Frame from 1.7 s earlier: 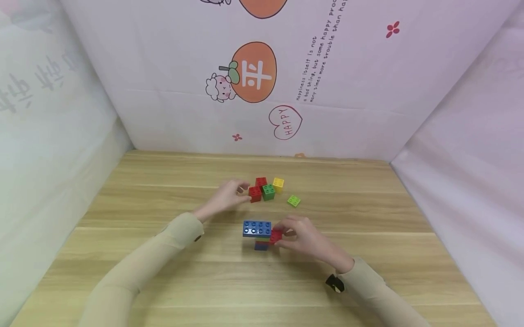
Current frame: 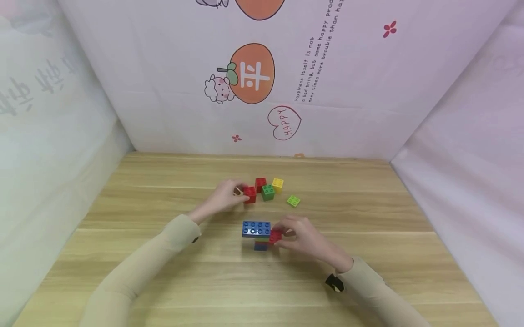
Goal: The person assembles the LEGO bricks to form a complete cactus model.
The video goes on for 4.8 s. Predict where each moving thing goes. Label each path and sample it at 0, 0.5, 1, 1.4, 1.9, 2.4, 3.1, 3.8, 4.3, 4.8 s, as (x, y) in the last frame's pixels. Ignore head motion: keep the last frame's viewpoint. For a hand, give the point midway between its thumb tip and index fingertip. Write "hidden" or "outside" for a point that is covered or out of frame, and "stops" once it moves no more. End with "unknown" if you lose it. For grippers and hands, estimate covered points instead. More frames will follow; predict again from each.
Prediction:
red square LEGO brick: (250, 194) (243, 200) (237, 205) (235, 210) (236, 215) (239, 220) stops
left hand: (255, 193) (248, 199) (242, 204) (239, 210) (239, 214) (242, 220) (243, 223) (245, 222) stops

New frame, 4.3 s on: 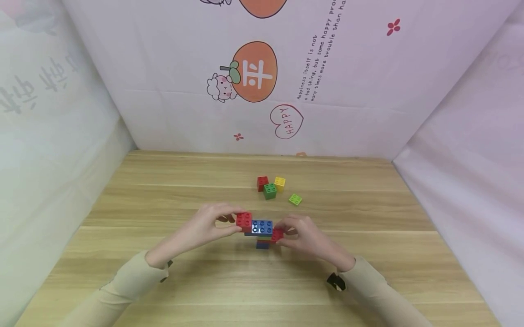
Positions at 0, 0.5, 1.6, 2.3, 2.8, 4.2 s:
left hand: (249, 221) (250, 220) (249, 222) (249, 222) (249, 222) (257, 231)
right hand: (280, 237) (278, 231) (273, 229) stops

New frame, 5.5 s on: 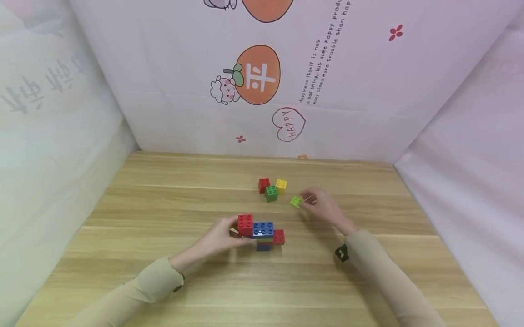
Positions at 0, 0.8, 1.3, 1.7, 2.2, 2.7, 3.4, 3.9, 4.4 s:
flat lime green LEGO brick: (296, 202) (296, 201) (296, 202) (298, 205) (299, 210) (295, 218) (289, 228) (287, 231) (286, 233)
right hand: (305, 201) (302, 202) (302, 204) (304, 207) (306, 212) (302, 220) (295, 230) (293, 234) (292, 235)

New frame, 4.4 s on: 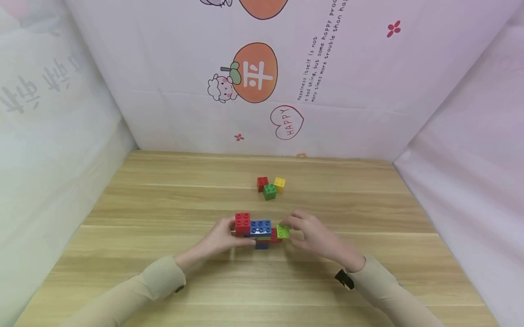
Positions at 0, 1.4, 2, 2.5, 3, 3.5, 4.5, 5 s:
right hand: (290, 233) (288, 235) (288, 234) (287, 232) (292, 204) (290, 187) (287, 184) (295, 188)

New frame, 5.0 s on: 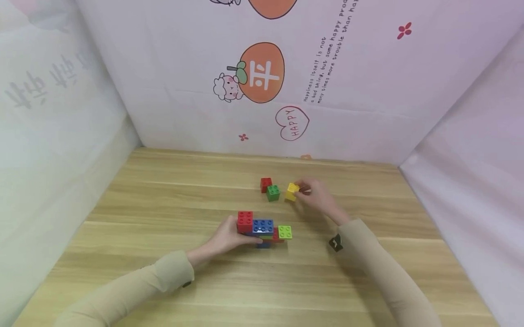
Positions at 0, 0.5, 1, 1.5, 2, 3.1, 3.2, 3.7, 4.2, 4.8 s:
yellow square LEGO brick: (292, 191) (293, 199) (293, 209) (293, 218) (295, 224) stops
right hand: (299, 190) (299, 198) (299, 208) (299, 219) (301, 225) (300, 229) stops

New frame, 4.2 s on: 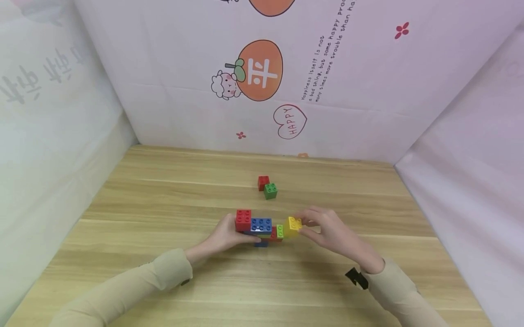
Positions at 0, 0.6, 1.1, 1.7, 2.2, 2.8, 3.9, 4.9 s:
right hand: (301, 226) (300, 227) (298, 227) (298, 227) (296, 227) (295, 225) stops

